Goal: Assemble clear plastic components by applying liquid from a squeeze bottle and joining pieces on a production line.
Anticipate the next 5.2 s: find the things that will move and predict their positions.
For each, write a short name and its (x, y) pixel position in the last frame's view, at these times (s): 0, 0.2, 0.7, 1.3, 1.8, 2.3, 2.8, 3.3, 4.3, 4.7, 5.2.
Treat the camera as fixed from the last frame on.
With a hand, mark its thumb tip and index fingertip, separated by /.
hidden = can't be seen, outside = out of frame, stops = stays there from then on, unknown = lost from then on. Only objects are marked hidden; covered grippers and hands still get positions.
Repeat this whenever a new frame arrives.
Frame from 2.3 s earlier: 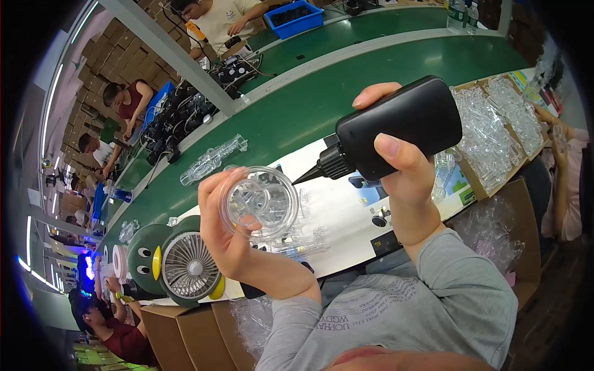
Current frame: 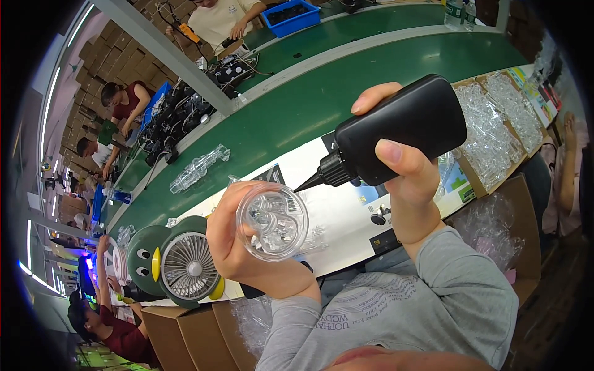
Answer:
black squeeze bottle: (397, 132) (398, 132) (399, 133) (399, 135) (396, 137) (394, 139) (393, 144) (388, 152) (382, 158) (382, 154) (384, 148)
clear plastic piece with round flange: (272, 221) (277, 225) (288, 228) (291, 229) (296, 229) (300, 227) (302, 225) (302, 221) stops
left hand: (260, 226)/(260, 185) (265, 230)/(264, 189) (274, 230)/(277, 196) (277, 232)/(279, 199) (283, 233)/(287, 200) (286, 229)/(291, 198) (288, 226)/(293, 196) (291, 220)/(296, 192) stops

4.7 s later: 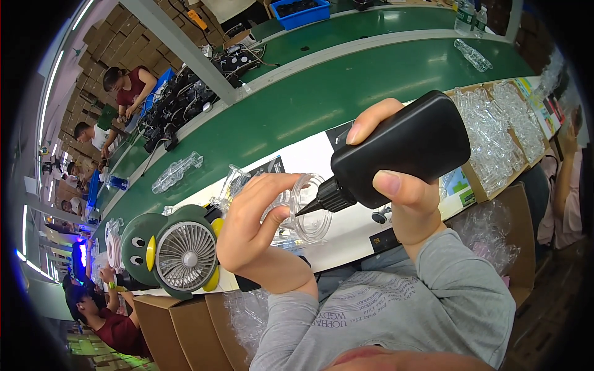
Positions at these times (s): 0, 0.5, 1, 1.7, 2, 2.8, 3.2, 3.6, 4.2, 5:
black squeeze bottle: (396, 150) (399, 144) (402, 139) (385, 106) (358, 94) (337, 150) (335, 149) stops
clear plastic piece with round flange: (305, 208) (307, 211) (308, 214) (275, 180) (253, 163) (252, 142) (288, 137) (464, 20) (470, 57) (425, 2)
clear plastic body with side tubes: (472, 56) (472, 56) (472, 56) (472, 56) (472, 56) (472, 56) (472, 56) (472, 56) (472, 56) outside
left hand: (295, 207)/(299, 181) (295, 211)/(299, 185) (294, 214)/(298, 186) (261, 184)/(263, 157) (241, 167)/(234, 144) (250, 151)/(232, 127) (299, 159)/(263, 118) (252, 161)/(223, 122) (280, 194)/(237, 152) (276, 126)/(279, 89)
right hand: (377, 184)/(363, 135) (378, 175)/(367, 125) (383, 164)/(370, 116) (365, 112)/(361, 74) (338, 106)/(346, 74) (347, 153)/(323, 130) (322, 183)/(308, 138) (451, 16)/(448, 22) (464, 47)/(462, 51) (429, 11)/(424, 14)

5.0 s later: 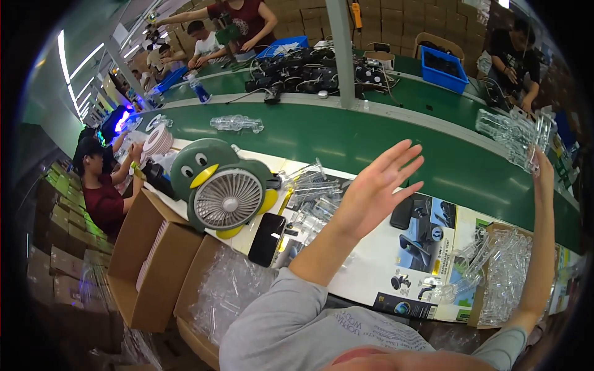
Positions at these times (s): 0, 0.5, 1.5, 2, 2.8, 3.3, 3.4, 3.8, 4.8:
clear plastic piece with round flange: (539, 141) (454, 188) (391, 205) (380, 233) (379, 238) (378, 240) (378, 240) (378, 239) (350, 254)
clear plastic body with side tubes: (506, 130) (376, 158) (283, 174) (292, 185) (289, 188) (287, 189) (286, 190) (286, 193) (260, 253)
left hand: (398, 176)/(410, 145) (340, 138)/(376, 136) (221, 159)/(243, 133) (223, 174)/(246, 131) (221, 182)/(245, 134) (219, 186)/(241, 136) (219, 186)/(241, 136) (212, 190)/(231, 139) (208, 310)/(190, 243)
right hand: (538, 151)/(532, 150) (423, 223)/(444, 188) (399, 238)/(422, 175) (389, 259)/(385, 210) (382, 261)/(381, 213) (382, 262)/(379, 214) (381, 262)/(380, 214) (384, 264)/(379, 217) (354, 257)/(353, 236)

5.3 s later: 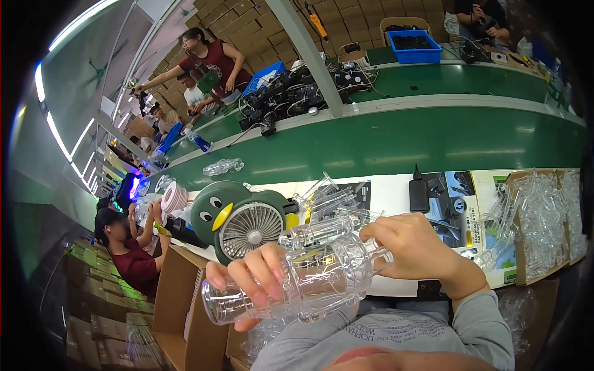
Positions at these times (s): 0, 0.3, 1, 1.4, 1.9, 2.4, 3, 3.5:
clear plastic piece with round flange: (371, 255) (374, 255) (373, 257) (371, 263) (373, 267) (369, 263) (379, 254) (391, 250)
clear plastic body with side tubes: (288, 276) (289, 275) (277, 272) (279, 285) (283, 303) (284, 299) (289, 276) (299, 272)
left hand: (237, 330)/(212, 280) (240, 335)/(217, 271) (231, 323)/(209, 266) (232, 334)/(209, 284) (250, 362)/(216, 320) (251, 354)/(218, 309) (240, 332)/(218, 266) (239, 325)/(218, 259)
right hand: (379, 256)/(370, 237) (381, 254)/(371, 237) (374, 260)/(371, 235) (369, 264)/(364, 244) (370, 267)/(366, 250) (368, 266)/(364, 245) (378, 256)/(376, 234) (388, 254)/(388, 229)

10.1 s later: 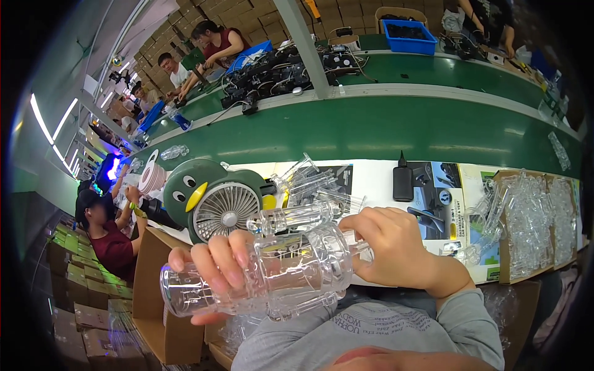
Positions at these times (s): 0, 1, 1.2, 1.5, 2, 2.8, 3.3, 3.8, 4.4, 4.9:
clear plastic piece with round flange: (349, 251) (374, 119) (369, 125) (371, 119) stops
clear plastic body with side tubes: (258, 272) (345, 120) (342, 127) (343, 122) (325, 121) stops
small clear plastic tube piece: hidden (319, 203) (319, 203) (319, 203) (319, 203) (379, 186) (426, 244) (359, 216) (341, 208) (334, 208)
left hand: (197, 329)/(169, 259) (181, 268)/(171, 262) (182, 267)/(172, 262) (181, 267)/(174, 265) (179, 271)/(171, 268) (370, 200)/(375, 164) (404, 246)/(436, 231) (360, 232)/(357, 205) (333, 209)/(339, 192) (249, 328)/(243, 320)
right hand: (356, 248)/(350, 228) (387, 132)/(387, 116) (381, 135)/(379, 119) (382, 128)/(377, 112) (361, 150)/(355, 134) (394, 194)/(389, 178) (437, 234)/(419, 230) (425, 264)/(418, 244) (397, 289)/(391, 282) (361, 317)/(352, 316)

